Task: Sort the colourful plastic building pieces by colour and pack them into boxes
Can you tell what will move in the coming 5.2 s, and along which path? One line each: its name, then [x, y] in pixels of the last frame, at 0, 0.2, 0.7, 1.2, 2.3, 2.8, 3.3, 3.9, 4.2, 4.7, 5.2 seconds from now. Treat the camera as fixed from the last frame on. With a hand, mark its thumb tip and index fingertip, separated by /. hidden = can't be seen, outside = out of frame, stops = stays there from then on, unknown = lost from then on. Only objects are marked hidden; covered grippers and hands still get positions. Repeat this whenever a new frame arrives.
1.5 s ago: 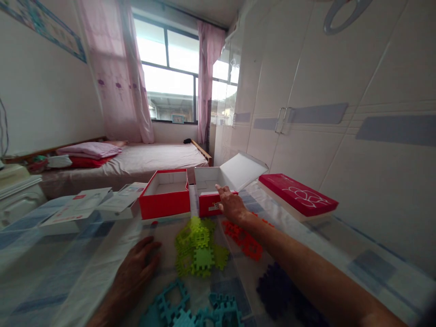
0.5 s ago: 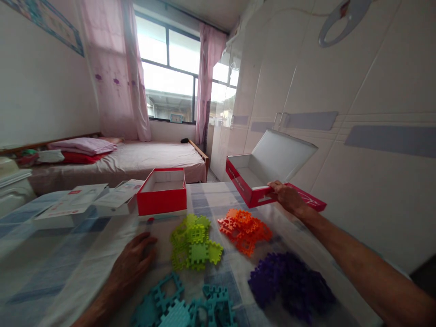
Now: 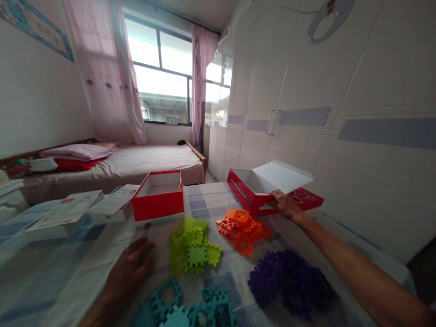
bunch of orange building pieces: [248, 232] [248, 232] [248, 232] [239, 229] [258, 199] [258, 194] hidden hidden hidden hidden hidden
bunch of orange building pieces: [232, 223] [232, 223] [232, 223] [232, 223] [232, 223] [216, 226] [217, 226] [246, 179] [252, 192] stops
right hand: [269, 201]/[266, 195] [272, 202]/[267, 195] [261, 214]/[263, 207] [236, 236]/[243, 213] [256, 189]/[259, 185] [221, 236]/[216, 210] [222, 234]/[214, 219] [242, 188]/[245, 174] [252, 184]/[255, 172] [250, 240]/[245, 225] [216, 235]/[214, 221]

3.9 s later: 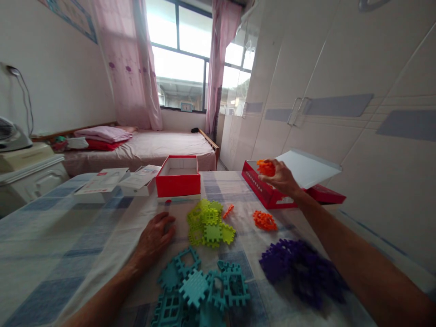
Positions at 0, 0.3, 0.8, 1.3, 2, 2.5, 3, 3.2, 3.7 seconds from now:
bunch of orange building pieces: [266, 168] [271, 182] stops
small bunch of orange building pieces: [264, 221] [264, 221] [262, 217] [263, 225] [263, 225] [263, 225] [265, 221] [267, 222] [283, 172]
orange triangular building piece: [228, 212] [228, 212] [228, 212] [231, 209] [232, 210] [244, 197] hidden hidden hidden
right hand: [259, 177]/[263, 164] [270, 174]/[274, 162] [263, 227]/[258, 212] [230, 218]/[228, 205] [231, 221]/[229, 205] [241, 206]/[242, 196] [263, 228]/[265, 217] [262, 228]/[266, 217] [278, 168]/[290, 163]

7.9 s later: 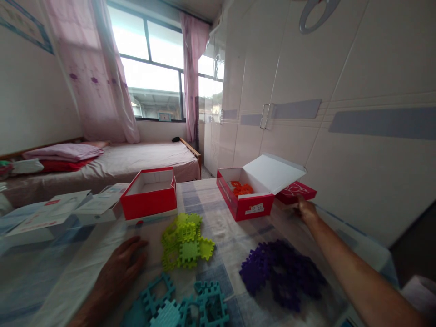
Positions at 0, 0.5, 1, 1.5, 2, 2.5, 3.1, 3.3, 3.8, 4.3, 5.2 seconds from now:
bunch of purple building pieces: [279, 272] [279, 272] [279, 272] [279, 272] [279, 272] [279, 272] [279, 272] [279, 272] [267, 268] [254, 264] [253, 261]
left hand: [143, 251]/[146, 244] [143, 251]/[147, 244] [144, 252]/[147, 244] [144, 252]/[148, 244] [144, 253]/[147, 244] [144, 253]/[148, 244] [144, 254]/[148, 244] [144, 253]/[147, 243] [144, 254]/[147, 243] [144, 254]/[148, 243] [142, 236]/[146, 224]

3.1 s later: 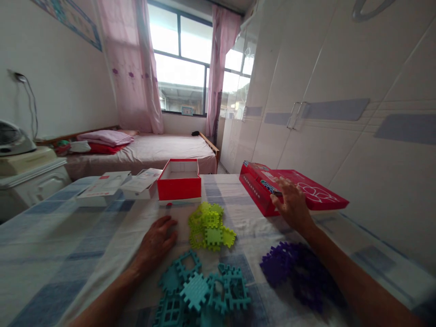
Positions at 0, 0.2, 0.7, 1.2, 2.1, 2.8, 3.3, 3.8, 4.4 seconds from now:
red box with white interior: [180, 180] [180, 180] [180, 180] [180, 180] [180, 180] [181, 179] [187, 171] [221, 212] [231, 202]
bunch of purple building pieces: [295, 272] [295, 272] [286, 266] [273, 259] [272, 256] [270, 256] [269, 257] [268, 247] [272, 243]
left hand: [173, 230]/[175, 223] [173, 230]/[174, 223] [173, 231]/[175, 223] [173, 231]/[175, 222] [174, 214]/[176, 205] [173, 187]/[173, 181] [180, 190]/[178, 185] [208, 238]/[207, 233] [224, 222]/[223, 216]
right hand: [272, 196]/[273, 181] [297, 225]/[293, 211] [303, 247]/[304, 236] [278, 254]/[283, 233] [276, 255]/[282, 235] [276, 256]/[281, 236] [274, 259]/[279, 236] [273, 255]/[273, 239] [276, 252]/[280, 239]

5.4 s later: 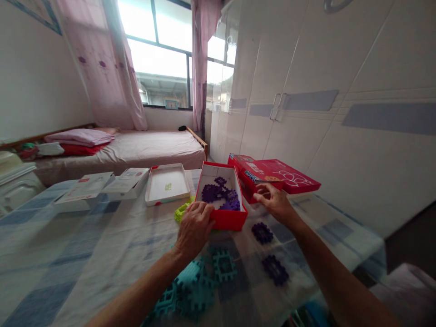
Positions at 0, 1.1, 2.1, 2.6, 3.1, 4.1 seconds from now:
red box with white interior: [220, 196] [220, 197] [220, 194] [281, 206] [391, 252] [341, 227]
bunch of purple building pieces: [220, 194] [220, 195] [218, 193] [288, 208] [396, 255] [359, 236]
purple square building piece: [262, 233] [276, 259] hidden hidden hidden hidden
left hand: [213, 219]/[214, 215] [214, 219]/[213, 214] [212, 218]/[212, 214] [231, 236]/[236, 212] [219, 225]/[224, 208] [202, 216]/[204, 208]
right hand: [253, 196]/[254, 190] [273, 267]/[271, 260] [236, 194]/[241, 186] [317, 196]/[303, 182] [426, 242]/[403, 236] unknown

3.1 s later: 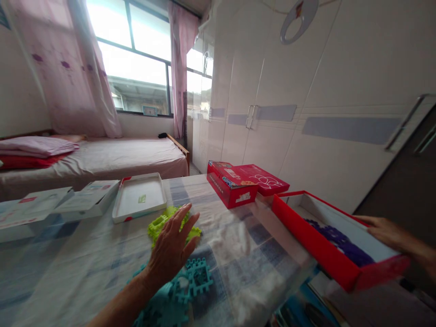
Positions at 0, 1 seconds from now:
red box with white interior: [335, 239] [299, 223]
bunch of purple building pieces: [337, 241] [311, 228]
left hand: [194, 235]/[198, 216] [176, 226]/[180, 218]

